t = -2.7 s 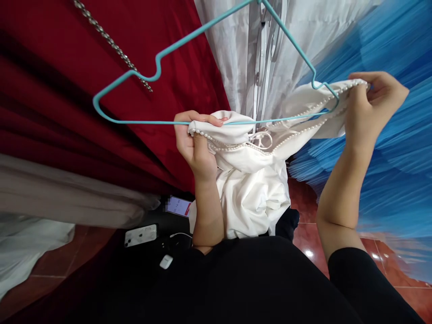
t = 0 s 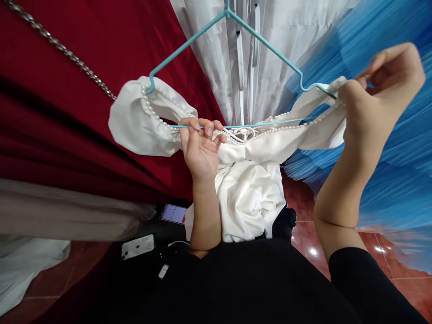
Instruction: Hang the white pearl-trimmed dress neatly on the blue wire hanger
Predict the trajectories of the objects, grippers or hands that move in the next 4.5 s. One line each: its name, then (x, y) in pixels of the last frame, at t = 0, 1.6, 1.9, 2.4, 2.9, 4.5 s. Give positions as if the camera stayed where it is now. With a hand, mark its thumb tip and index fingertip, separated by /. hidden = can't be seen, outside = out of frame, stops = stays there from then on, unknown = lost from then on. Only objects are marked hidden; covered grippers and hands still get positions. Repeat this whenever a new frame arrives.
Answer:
blue wire hanger: (233, 127) (221, 134) (211, 128) (212, 128) (223, 126) (241, 124)
white pearl-trimmed dress: (248, 171) (233, 175) (235, 182) (240, 178) (244, 177) (237, 180)
left hand: (196, 121)/(197, 130) (152, 100)/(171, 107) (202, 128)/(206, 123) (189, 125)/(197, 128) (194, 124)/(199, 127) (179, 85)/(195, 89)
right hand: (347, 82)/(359, 77) (251, 138)/(239, 128) (242, 139)/(230, 124) (296, 97)/(298, 82) (298, 121)/(301, 122) (264, 122)/(260, 119)

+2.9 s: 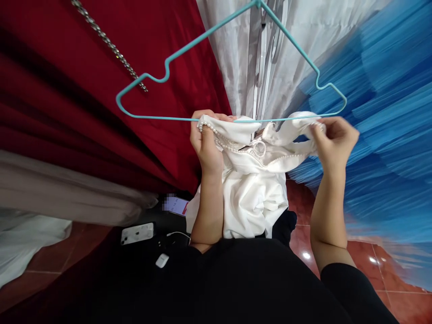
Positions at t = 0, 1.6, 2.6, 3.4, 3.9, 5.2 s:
blue wire hanger: (236, 121) (254, 121) (249, 126) (247, 123) (242, 125) (250, 116)
white pearl-trimmed dress: (251, 176) (245, 178) (253, 172) (251, 172) (251, 175) (243, 173)
left hand: (209, 117)/(212, 120) (199, 75)/(213, 81) (195, 105)/(208, 129) (202, 106)/(209, 129) (199, 106)/(208, 128) (157, 80)/(165, 62)
right hand: (311, 124)/(314, 125) (279, 121)/(275, 118) (380, 100)/(374, 120) (319, 109)/(329, 121) (318, 91)/(320, 118) (261, 130)/(252, 119)

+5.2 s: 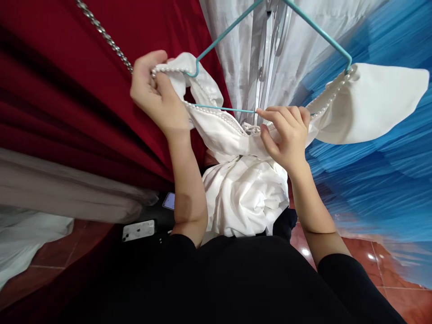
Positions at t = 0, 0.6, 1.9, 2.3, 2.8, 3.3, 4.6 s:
blue wire hanger: (252, 112) (246, 117) (235, 118) (254, 119) (258, 118) (260, 118) (253, 122)
white pearl-trimmed dress: (244, 171) (244, 172) (249, 171) (253, 176) (243, 177) (245, 176) (254, 171)
left hand: (156, 74)/(164, 54) (170, 117)/(166, 119) (204, 109)/(212, 111) (215, 107)/(221, 113) (177, 127)/(175, 116) (148, 64)/(138, 39) (216, 102)/(220, 119)
right hand: (264, 127)/(255, 115) (267, 124)/(253, 116) (356, 99)/(354, 96) (280, 137)/(275, 134) (292, 117)/(289, 116) (291, 117)/(287, 117) (390, 91)/(402, 90)

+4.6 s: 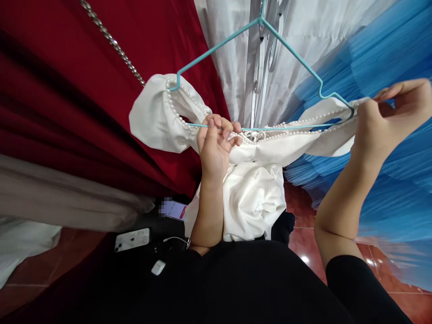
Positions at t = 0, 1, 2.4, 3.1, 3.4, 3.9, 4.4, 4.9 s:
blue wire hanger: (250, 130) (240, 125) (232, 125) (241, 125) (246, 125) (257, 126) (264, 125) (258, 121)
white pearl-trimmed dress: (251, 176) (237, 177) (246, 179) (250, 177) (250, 180) (240, 182) (245, 181) (248, 181)
left hand: (216, 112)/(219, 127) (173, 126)/(166, 123) (209, 117)/(217, 121) (208, 117)/(217, 120) (216, 122)/(224, 123) (139, 132)/(127, 118) (164, 66)/(154, 42) (216, 112)/(231, 117)
right hand: (368, 104)/(377, 103) (256, 134)/(247, 126) (296, 116)/(314, 93) (293, 155)/(288, 153) (269, 130)/(263, 122) (278, 129)/(273, 128) (275, 131)/(273, 130) (272, 134)/(269, 128)

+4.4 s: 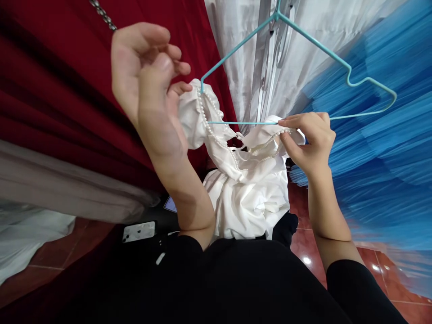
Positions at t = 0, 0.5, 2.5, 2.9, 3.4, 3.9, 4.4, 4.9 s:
blue wire hanger: (270, 123) (264, 119) (252, 124) (245, 126) (241, 131) (231, 126) (246, 126) (257, 127)
left hand: (171, 61)/(161, 36) (222, 109)/(236, 114) (202, 105)/(194, 78) (149, 107)/(148, 101) (220, 121)/(230, 126) (211, 120)/(217, 123) (217, 119)/(223, 122) (219, 132)/(222, 131)
right hand: (282, 130)/(279, 128) (278, 133)/(275, 126) (268, 132)/(257, 125) (270, 137)/(257, 124) (270, 140)/(258, 131) (331, 93)/(323, 85) (295, 152)/(289, 150) (284, 129)/(278, 125)

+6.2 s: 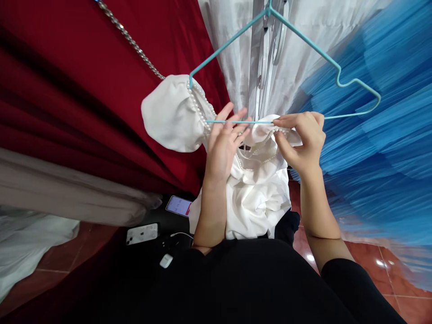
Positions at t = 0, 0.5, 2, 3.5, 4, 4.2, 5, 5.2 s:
blue wire hanger: (262, 123) (249, 128) (253, 120) (229, 124) (243, 120) (260, 123) (259, 122) (265, 121)
white pearl-trimmed dress: (253, 180) (255, 176) (245, 174) (249, 176) (250, 176) (252, 178) (241, 179) (244, 178)
left hand: (227, 118)/(237, 111) (210, 114)/(216, 129) (185, 99)/(197, 79) (209, 120)/(208, 116) (211, 115)/(210, 113) (216, 116)/(216, 114) (139, 106)/(127, 92) (186, 86)/(169, 60)
right hand: (278, 129)/(274, 128) (357, 120)/(367, 124) (279, 131)/(266, 118) (329, 79)/(324, 73) (296, 150)/(293, 146) (284, 129)/(276, 120) (282, 120)/(276, 117) (283, 122)/(276, 118)

